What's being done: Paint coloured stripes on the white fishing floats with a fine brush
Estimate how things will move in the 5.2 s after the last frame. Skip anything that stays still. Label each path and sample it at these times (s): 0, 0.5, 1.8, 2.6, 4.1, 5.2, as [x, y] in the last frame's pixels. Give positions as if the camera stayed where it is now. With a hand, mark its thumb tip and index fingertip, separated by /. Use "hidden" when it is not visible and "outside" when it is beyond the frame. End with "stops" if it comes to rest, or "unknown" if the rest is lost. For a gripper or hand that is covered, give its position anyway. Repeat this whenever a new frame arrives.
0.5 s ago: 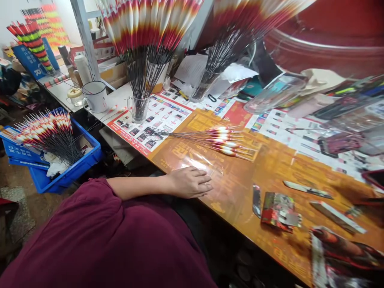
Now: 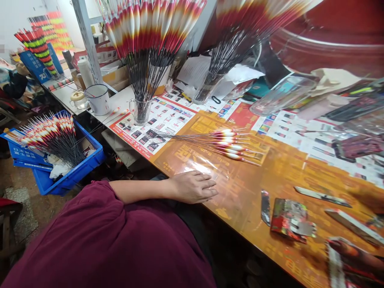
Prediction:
thin black paintbrush: hidden outside [280, 237] [242, 222] [232, 212] [235, 214]
bunch of red and white fishing floats: [226, 144] [226, 144] [266, 186] [270, 190] [274, 197] [248, 146]
left hand: [213, 197]/[214, 191] [206, 190]/[210, 187] [223, 163]/[219, 163] [224, 168]/[224, 169] [231, 173]/[222, 174] [214, 138]/[210, 139]

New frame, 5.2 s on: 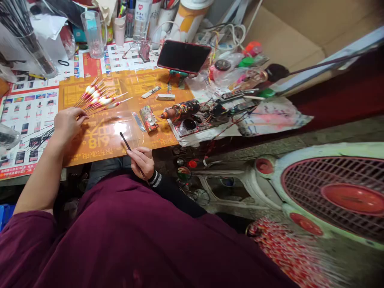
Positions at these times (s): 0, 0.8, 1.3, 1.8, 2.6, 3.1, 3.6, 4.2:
bunch of red and white fishing floats: [108, 104] [131, 119] [135, 118] [137, 120] [135, 119] [107, 103] [123, 109] [132, 116]
left hand: [86, 117]/[86, 119] [107, 128]/[105, 130] [111, 130]/[111, 130] [112, 131]/[112, 132] [108, 130]/[109, 131] [89, 115]/[89, 115] [97, 124]/[95, 125] [105, 129]/[103, 131]

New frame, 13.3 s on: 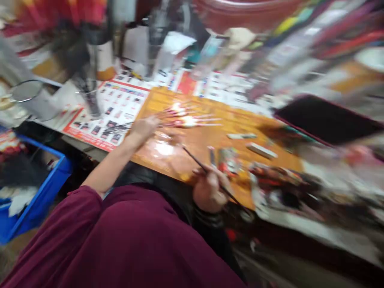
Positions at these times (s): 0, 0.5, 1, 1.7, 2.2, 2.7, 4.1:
thin black paintbrush: [210, 173] [215, 177] [203, 180] [203, 182] [194, 180] [196, 178] [193, 181]
bunch of red and white fishing floats: [187, 121] [182, 113] [201, 120] [223, 139] [227, 144] [228, 147] [227, 137]
left hand: [158, 125]/[163, 124] [155, 119]/[152, 120] [170, 124]/[166, 124] [187, 140]/[183, 140] [187, 144]/[183, 144] [188, 144]/[184, 144] [184, 136]/[180, 138]
right hand: [211, 173]/[203, 168] [211, 171]/[202, 162] [199, 178]/[198, 169] [197, 180]/[200, 169] [189, 180]/[191, 168] [189, 181]/[195, 169] [189, 181]/[187, 170]

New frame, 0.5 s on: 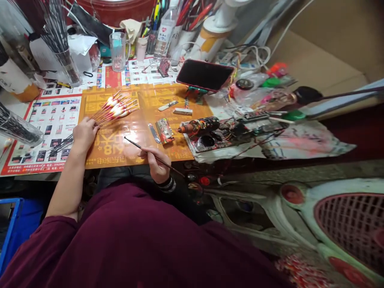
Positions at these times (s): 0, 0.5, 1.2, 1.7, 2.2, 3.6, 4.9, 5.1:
thin black paintbrush: [153, 157] [149, 163] [151, 164] [146, 165] stops
bunch of red and white fishing floats: [117, 112] [130, 114] [149, 122] [154, 125] [155, 127] [151, 120] [144, 121] [146, 121]
left hand: [98, 127]/[96, 128] [108, 127]/[106, 128] [125, 135]/[123, 136] [128, 138]/[126, 139] [129, 138]/[126, 139] [123, 132]/[122, 135] [122, 136]/[117, 137] [123, 136]/[118, 137]
right hand: [149, 153]/[140, 150] [146, 163]/[140, 156] [147, 164]/[143, 155] [144, 166]/[139, 156] [143, 167]/[141, 156] [145, 167]/[138, 159] [143, 165]/[136, 156] [143, 165]/[136, 156]

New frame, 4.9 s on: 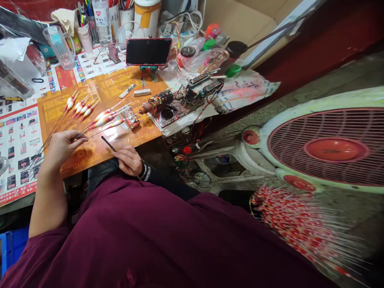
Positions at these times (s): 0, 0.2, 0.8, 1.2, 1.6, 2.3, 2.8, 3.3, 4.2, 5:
thin black paintbrush: [121, 158] [122, 158] [122, 158] [123, 161] [123, 159] [123, 160] [122, 161] [128, 164] stops
bunch of red and white fishing floats: [106, 118] [107, 118] [114, 121] [121, 119] [122, 119] [123, 120] [123, 120] outside outside hidden
left hand: [88, 139]/[85, 142] [89, 139]/[86, 141] [95, 141]/[93, 143] [101, 139]/[99, 141] [101, 139]/[99, 142] [101, 139]/[100, 141] [101, 139]/[100, 141] outside/[7, 134] [17, 144]/[47, 137] outside
right hand: [119, 159]/[110, 154] [119, 159]/[110, 153] [122, 161]/[113, 153] [122, 164]/[115, 156] [122, 162]/[115, 154] [122, 162]/[114, 153] [122, 164]/[114, 156] [126, 163]/[117, 158] stops

